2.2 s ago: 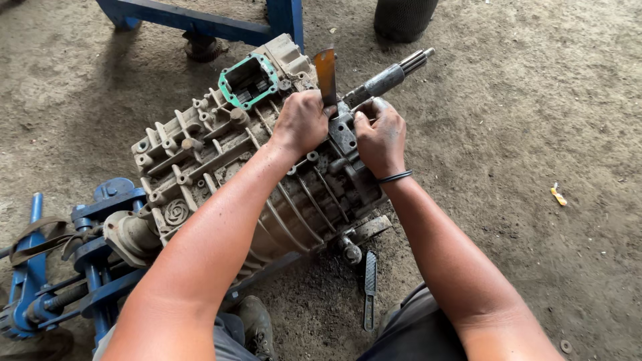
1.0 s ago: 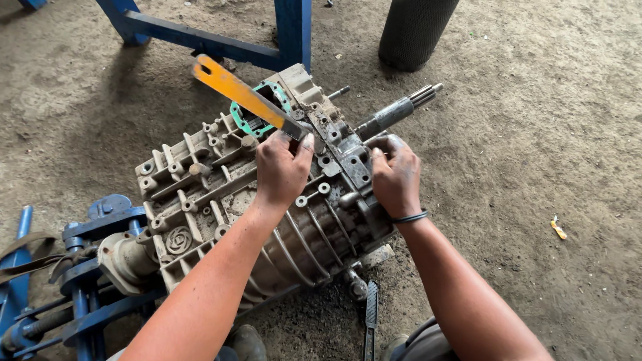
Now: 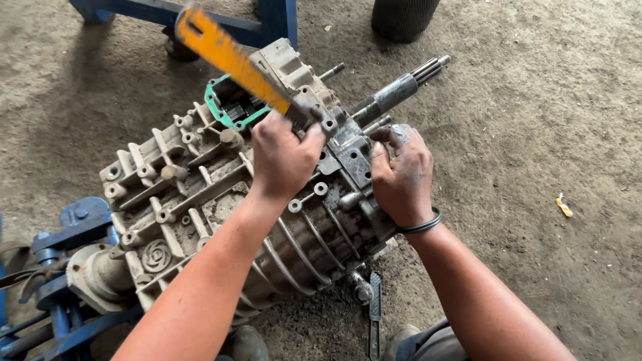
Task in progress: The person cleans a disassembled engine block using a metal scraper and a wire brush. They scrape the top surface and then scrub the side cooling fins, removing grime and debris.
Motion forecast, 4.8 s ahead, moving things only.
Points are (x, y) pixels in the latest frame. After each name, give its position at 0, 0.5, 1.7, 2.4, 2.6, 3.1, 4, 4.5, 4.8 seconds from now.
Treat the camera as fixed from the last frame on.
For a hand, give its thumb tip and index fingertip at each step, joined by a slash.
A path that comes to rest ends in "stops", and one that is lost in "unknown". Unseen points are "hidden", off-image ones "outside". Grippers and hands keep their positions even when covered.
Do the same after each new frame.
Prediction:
orange hacksaw-blade scraper: (253, 78) (324, 76) (321, 63) (327, 64) (322, 60) (308, 63) (307, 62) (324, 65) (332, 80)
left hand: (309, 128)/(314, 119) (346, 108)/(350, 113) (345, 90)/(348, 108) (355, 80)/(346, 115) (346, 70)/(345, 103) (337, 68)/(340, 103) (334, 63)/(332, 101) (352, 72)/(357, 106) (348, 113)/(360, 111)
right hand: (379, 146)/(375, 140) (377, 153)/(375, 145) (373, 158)/(373, 151) (373, 156)/(374, 149) (371, 158)/(372, 151) (376, 155)/(375, 149) (376, 153)/(376, 146) (373, 152)/(372, 142) (353, 149)/(355, 129)

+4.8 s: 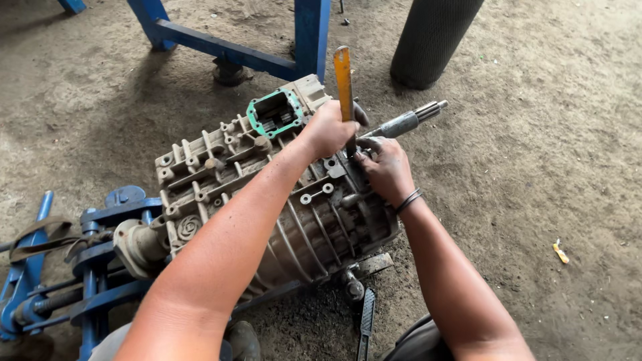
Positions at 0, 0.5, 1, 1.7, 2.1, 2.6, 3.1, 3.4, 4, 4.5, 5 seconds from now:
orange hacksaw-blade scraper: (346, 100) (351, 104) (364, 101) (361, 93) (365, 95) (359, 89) (365, 91) (373, 88) (365, 85) (360, 88) (352, 78)
left hand: (356, 126)/(365, 126) (356, 123)/(351, 122) (363, 124)/(357, 125) (363, 117)/(356, 117) (363, 119)/(355, 122) (367, 120)/(359, 119) (366, 111)/(361, 116) (368, 113)/(365, 122) (361, 112)/(359, 120) (365, 118)/(357, 117) (363, 111)/(356, 107)
right hand: (356, 154)/(360, 139) (356, 142)/(357, 142) (355, 144)/(354, 138) (357, 139)/(354, 135) (358, 138)/(356, 137) (367, 146)/(364, 141) (363, 131)/(363, 131) (371, 135)/(371, 138) (367, 130)/(367, 133) (366, 146)/(364, 142) (362, 138)/(362, 138)

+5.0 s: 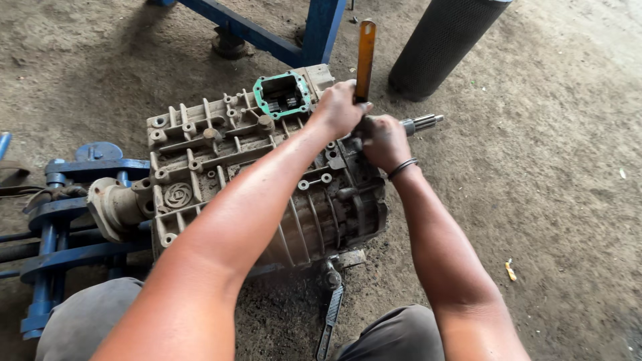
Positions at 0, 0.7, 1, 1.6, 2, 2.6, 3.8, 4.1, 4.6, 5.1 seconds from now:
orange hacksaw-blade scraper: (364, 72) (373, 98) (390, 88) (471, 120) (463, 111) (412, 120) (312, 115) (322, 103) (335, 107) (340, 110)
left hand: (370, 104)/(362, 100) (295, 171)/(279, 143) (286, 181)/(263, 157) (301, 187)/(284, 162) (306, 187)/(293, 166) (293, 180)/(287, 166) (281, 173)/(274, 150) stops
right hand: (362, 131)/(361, 131) (360, 147)/(357, 139) (362, 152)/(356, 141) (393, 148)/(395, 138) (380, 138)/(384, 137) (355, 143)/(357, 145) (293, 131)/(292, 128) (304, 126)/(303, 125) (310, 125)/(309, 124) (309, 126)/(309, 127)

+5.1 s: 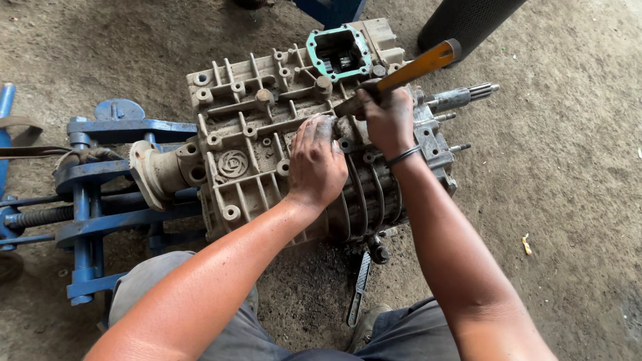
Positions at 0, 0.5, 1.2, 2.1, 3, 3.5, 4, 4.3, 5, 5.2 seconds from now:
orange hacksaw-blade scraper: (401, 76) (402, 75) (410, 61) (425, 91) (478, 178) (517, 164) (528, 167) (536, 164) (549, 168) (516, 170)
left hand: (331, 140)/(326, 116) (336, 140)/(329, 116) (274, 97)/(253, 72) (283, 99)/(263, 74) (274, 99)/(255, 72) (281, 93)/(266, 69) (272, 90)/(262, 72) (272, 88)/(263, 74) (277, 91)/(269, 80) (277, 93)/(266, 81)
right hand: (362, 91)/(359, 91) (360, 96)/(358, 93) (378, 93)/(375, 95) (381, 128)/(379, 137) (422, 184)/(417, 181) (466, 166)/(460, 172) (503, 160)/(491, 169) (510, 154)/(497, 161) (488, 154)/(485, 153) (463, 158)/(460, 156)

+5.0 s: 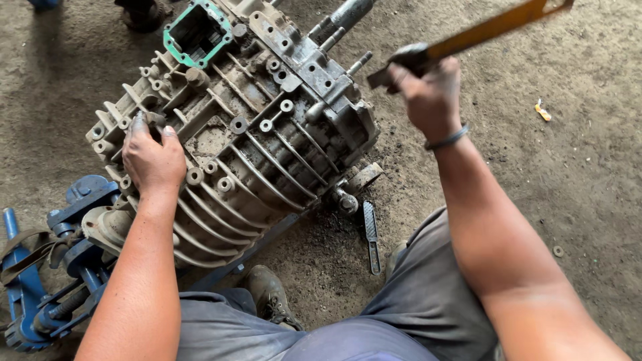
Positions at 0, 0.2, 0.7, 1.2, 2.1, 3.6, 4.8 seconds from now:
orange hacksaw-blade scraper: (469, 38) (439, 60) (444, 50) (445, 52) (443, 50) (399, 30) (379, 50)
left hand: (165, 126)/(154, 121) (168, 128)/(153, 123) (168, 130)/(156, 123) (169, 129)/(151, 123) (167, 130)/(154, 127) (169, 132)/(140, 121) (223, 134)/(194, 118)
right hand: (394, 63)/(391, 65) (376, 82)/(372, 81) (380, 73)/(376, 73) (380, 66)/(377, 74) (380, 67)/(377, 77) (371, 54)/(374, 76) (362, 67)/(365, 82)

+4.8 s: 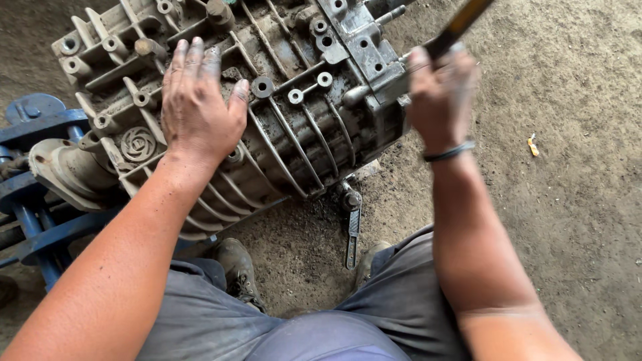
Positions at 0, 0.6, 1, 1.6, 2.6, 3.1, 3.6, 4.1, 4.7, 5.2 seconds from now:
orange hacksaw-blade scraper: (449, 36) (444, 32) (447, 33) (443, 28) (445, 26) (449, 26) (443, 28) (444, 30) (431, 35) (457, 33)
right hand: (422, 50)/(422, 68) (418, 50)/(417, 67) (424, 43)/(421, 63) (414, 44)/(414, 62) (417, 42)/(417, 64) (423, 35)/(425, 65) (416, 41)/(413, 63) (421, 35)/(412, 49) (404, 50)/(406, 66) (441, 20)/(438, 13)

